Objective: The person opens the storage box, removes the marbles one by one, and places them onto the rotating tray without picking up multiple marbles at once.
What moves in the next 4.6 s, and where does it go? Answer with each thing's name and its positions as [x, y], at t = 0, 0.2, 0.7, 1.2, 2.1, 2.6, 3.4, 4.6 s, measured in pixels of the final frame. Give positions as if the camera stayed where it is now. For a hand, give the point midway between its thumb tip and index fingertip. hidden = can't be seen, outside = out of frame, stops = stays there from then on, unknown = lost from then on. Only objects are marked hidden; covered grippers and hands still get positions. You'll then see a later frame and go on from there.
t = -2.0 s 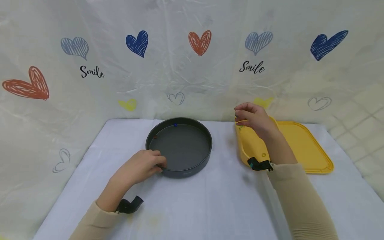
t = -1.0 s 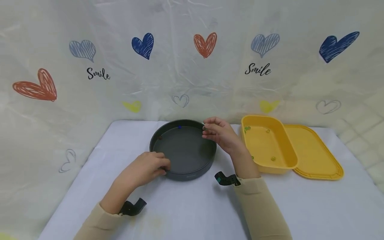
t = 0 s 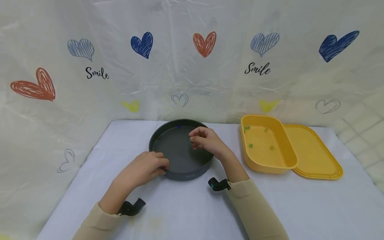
clear greenish glass marble: [191, 141] [189, 143] [186, 150] hidden hidden hidden [158, 136] [158, 136]
right hand: [195, 138] [193, 141] [191, 150] [190, 154] [193, 142] [226, 114] [253, 125] [252, 136]

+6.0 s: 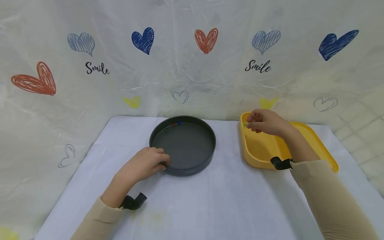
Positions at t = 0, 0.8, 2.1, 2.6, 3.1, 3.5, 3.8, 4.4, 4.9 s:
green glass marble: [245, 125] [229, 126] [189, 140] [185, 144] [185, 148] [184, 151] [159, 138] stops
right hand: [253, 125] [232, 119] [190, 138] [188, 144] [187, 148] [187, 153] [186, 153] [189, 147] [213, 140]

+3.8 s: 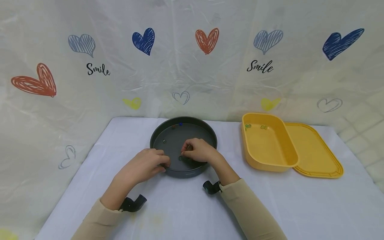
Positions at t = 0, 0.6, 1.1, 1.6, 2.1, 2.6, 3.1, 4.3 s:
right hand: [187, 155] [190, 148] [214, 141] [238, 125] [251, 116] [251, 126] [249, 129] [253, 126]

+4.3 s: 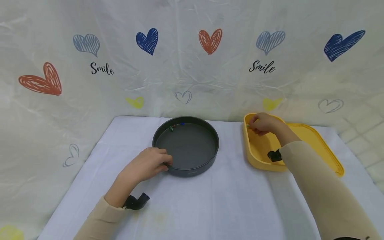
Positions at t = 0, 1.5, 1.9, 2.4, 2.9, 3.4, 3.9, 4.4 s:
yellow-green glass marble: [248, 127] [225, 124] [209, 127] [192, 130] [193, 135] [193, 141] [193, 146] [167, 133]
right hand: [255, 126] [226, 120] [211, 123] [196, 128] [192, 134] [191, 142] [191, 148] [191, 147]

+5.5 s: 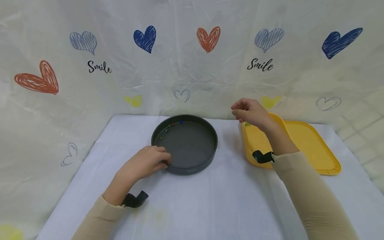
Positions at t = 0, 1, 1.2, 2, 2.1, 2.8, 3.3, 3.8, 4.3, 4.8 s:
green glass marble: hidden hidden hidden hidden hidden [247, 123] [246, 116] [231, 120] [215, 126] [201, 124]
right hand: [238, 111] [250, 119] [251, 121] [251, 127] [251, 128] [254, 124] [252, 116] [235, 116] [219, 118] [203, 122]

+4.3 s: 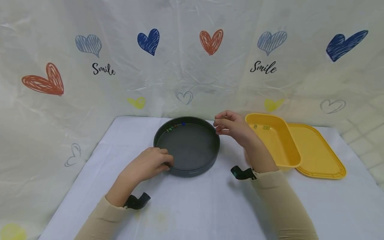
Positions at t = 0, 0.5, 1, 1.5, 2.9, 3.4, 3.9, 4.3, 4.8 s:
green glass marble: [215, 128] [202, 127] [202, 135] [199, 139] [170, 146] stops
right hand: [221, 120] [205, 123] [200, 133] [197, 139] [193, 148] [195, 141] [220, 128] [235, 122] [248, 117]

